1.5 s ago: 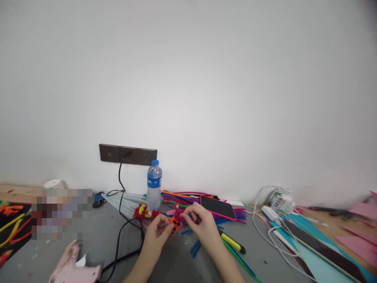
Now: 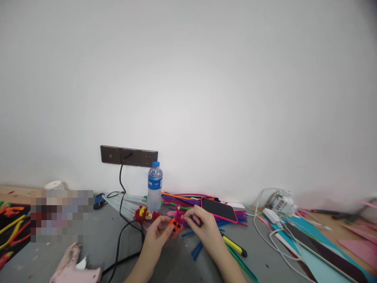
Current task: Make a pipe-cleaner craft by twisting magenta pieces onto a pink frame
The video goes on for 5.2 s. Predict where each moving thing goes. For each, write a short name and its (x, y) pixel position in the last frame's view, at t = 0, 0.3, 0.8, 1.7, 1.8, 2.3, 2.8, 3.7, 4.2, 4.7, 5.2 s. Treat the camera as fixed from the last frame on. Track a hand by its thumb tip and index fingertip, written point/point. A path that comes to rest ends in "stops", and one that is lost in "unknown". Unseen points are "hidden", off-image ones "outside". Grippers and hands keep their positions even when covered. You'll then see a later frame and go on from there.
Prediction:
magenta and orange pipe-cleaner figure: (177, 222) (177, 221) (177, 222) (169, 212) (169, 213) (173, 216) (174, 216) (175, 216) (174, 216) (174, 216) (178, 214)
left hand: (174, 224)/(172, 223) (174, 225)/(173, 223) (175, 226)/(173, 223) (168, 220)/(164, 212) (168, 220)/(165, 213) (171, 222)/(169, 216) (169, 221)/(170, 217) (169, 222)/(167, 218) (168, 222)/(165, 220) (169, 221)/(168, 221) (170, 221)/(169, 221)
right hand: (185, 216)/(185, 220) (186, 216)/(185, 221) (186, 217)/(185, 222) (181, 217)/(179, 218) (178, 219)/(177, 218) (176, 221)/(176, 220) (176, 221)/(175, 223) (178, 218)/(174, 219) (176, 221)/(171, 220) (176, 220)/(171, 220) (180, 218)/(176, 216)

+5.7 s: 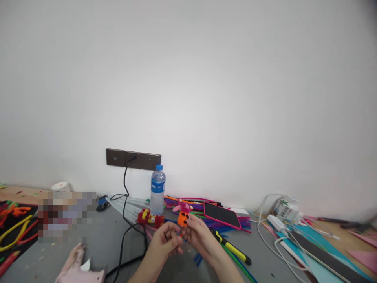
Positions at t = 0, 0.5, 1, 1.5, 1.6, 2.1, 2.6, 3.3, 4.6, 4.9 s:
magenta and orange pipe-cleaner figure: (183, 215) (198, 205) (208, 203) (204, 203) (198, 204) (178, 218) (177, 219) (180, 221) (174, 214) (172, 213)
left hand: (183, 237)/(179, 232) (189, 249)/(187, 247) (178, 227)/(178, 231) (167, 220)/(168, 217) (167, 221)/(167, 216) (167, 220)/(168, 221) (168, 220)/(167, 223) (168, 220)/(167, 219) (171, 224)/(168, 220) (169, 221)/(166, 219)
right hand: (186, 219)/(183, 219) (197, 208)/(197, 208) (206, 206)/(209, 207) (202, 207)/(204, 207) (198, 208)/(199, 208) (180, 223)/(180, 221) (180, 224)/(179, 221) (185, 223)/(180, 219) (173, 237)/(172, 238) (187, 221)/(190, 232)

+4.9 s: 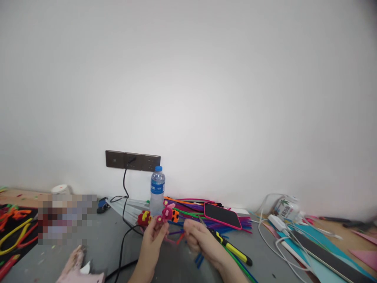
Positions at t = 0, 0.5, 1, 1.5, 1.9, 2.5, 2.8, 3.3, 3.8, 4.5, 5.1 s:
magenta and orange pipe-cleaner figure: (171, 214) (181, 230) (188, 267) (186, 279) (181, 273) (180, 269) stops
left hand: (168, 223)/(165, 220) (176, 231)/(174, 234) (186, 256)/(186, 260) (188, 272)/(186, 275) (178, 252)/(181, 259) (173, 236)/(174, 221) (173, 238)/(174, 222) (175, 240)/(181, 237) (177, 238)/(183, 242) (178, 241)/(185, 240) (177, 240)/(184, 236)
right hand: (185, 222)/(189, 234) (199, 208)/(195, 212) (206, 207)/(205, 211) (192, 230)/(191, 224) (192, 232)/(186, 231) (192, 231)/(188, 231) (192, 224)/(191, 225) (189, 232)/(186, 233) (188, 234)/(183, 236) (202, 233)/(199, 222) (211, 238)/(207, 226)

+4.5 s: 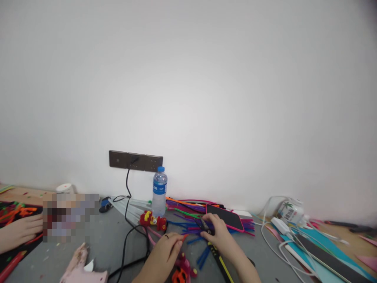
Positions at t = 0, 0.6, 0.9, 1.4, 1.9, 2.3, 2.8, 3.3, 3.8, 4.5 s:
light pink pipe cleaner: (153, 233) (153, 233) (153, 233) (153, 233) (151, 232) (165, 214) (188, 201) (227, 198) (183, 198) (189, 195)
yellow and black pliers: (214, 245) (219, 246) (223, 239) (219, 242) stops
left hand: (180, 242)/(187, 241) (179, 241)/(187, 238) (180, 240)/(189, 238) (174, 247)/(181, 231) (172, 244)/(185, 243) (183, 254)/(197, 259) (166, 232)/(171, 249) (145, 211)/(148, 209) (176, 231)/(180, 226) (158, 215)/(157, 222)
right hand: (204, 234)/(201, 223) (214, 240)/(210, 228) (216, 233)/(212, 223) (214, 236)/(209, 224) (209, 236)/(206, 225) (182, 242)/(172, 222) (195, 214)/(191, 215) (226, 208)/(221, 202) (184, 226)/(178, 212) (191, 222)/(184, 208)

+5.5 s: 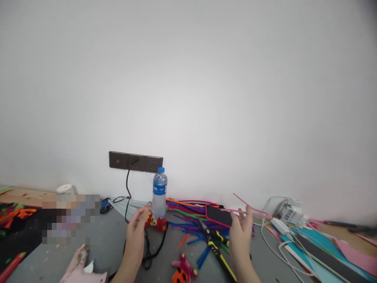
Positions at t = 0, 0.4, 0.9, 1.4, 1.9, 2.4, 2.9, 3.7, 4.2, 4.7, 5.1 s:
light pink pipe cleaner: (259, 213) (216, 203) (176, 231) (177, 231) (176, 229) (177, 237) (174, 261) (181, 245) (179, 211) (163, 207) (169, 210)
left hand: (145, 208)/(149, 208) (136, 206)/(154, 197) (174, 231)/(174, 222) (177, 233)/(178, 234) (167, 221)/(166, 219) (164, 216)/(166, 215) (168, 221)/(173, 226) (165, 218)/(170, 218) (158, 215)/(159, 211) (162, 226)/(171, 222) (168, 232)/(174, 230)
right hand: (235, 209)/(249, 205) (209, 209)/(211, 197) (181, 228)/(173, 231) (185, 219)/(176, 229) (193, 214)/(187, 220) (196, 213)/(188, 218) (185, 221)/(178, 231) (199, 210)/(193, 215) (217, 209)/(211, 208) (204, 216)/(201, 219) (204, 217)/(200, 218)

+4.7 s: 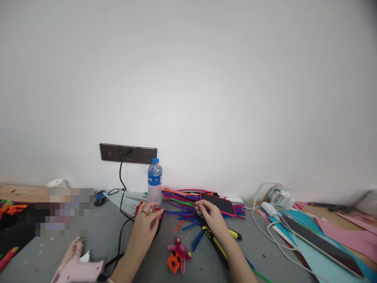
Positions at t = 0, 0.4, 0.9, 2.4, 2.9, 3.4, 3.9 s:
light pink pipe cleaner: (158, 197) (163, 199) (165, 199) (164, 200) (164, 199) (165, 200) hidden
bunch of magenta pipe cleaners: (186, 196) (186, 196) (186, 196) (187, 197) (188, 198) (203, 193) (227, 191)
left hand: (157, 215)/(165, 211) (163, 220)/(169, 218) (159, 222)/(165, 222) (164, 224)/(173, 224) (165, 224)/(174, 224) (165, 224)/(174, 223) (166, 222)/(168, 206)
right hand: (198, 203)/(195, 206) (198, 204)/(194, 205) (202, 206)/(195, 200) (186, 199)/(191, 203) (186, 199)/(186, 200) (205, 184)/(203, 196) (243, 174)/(230, 195)

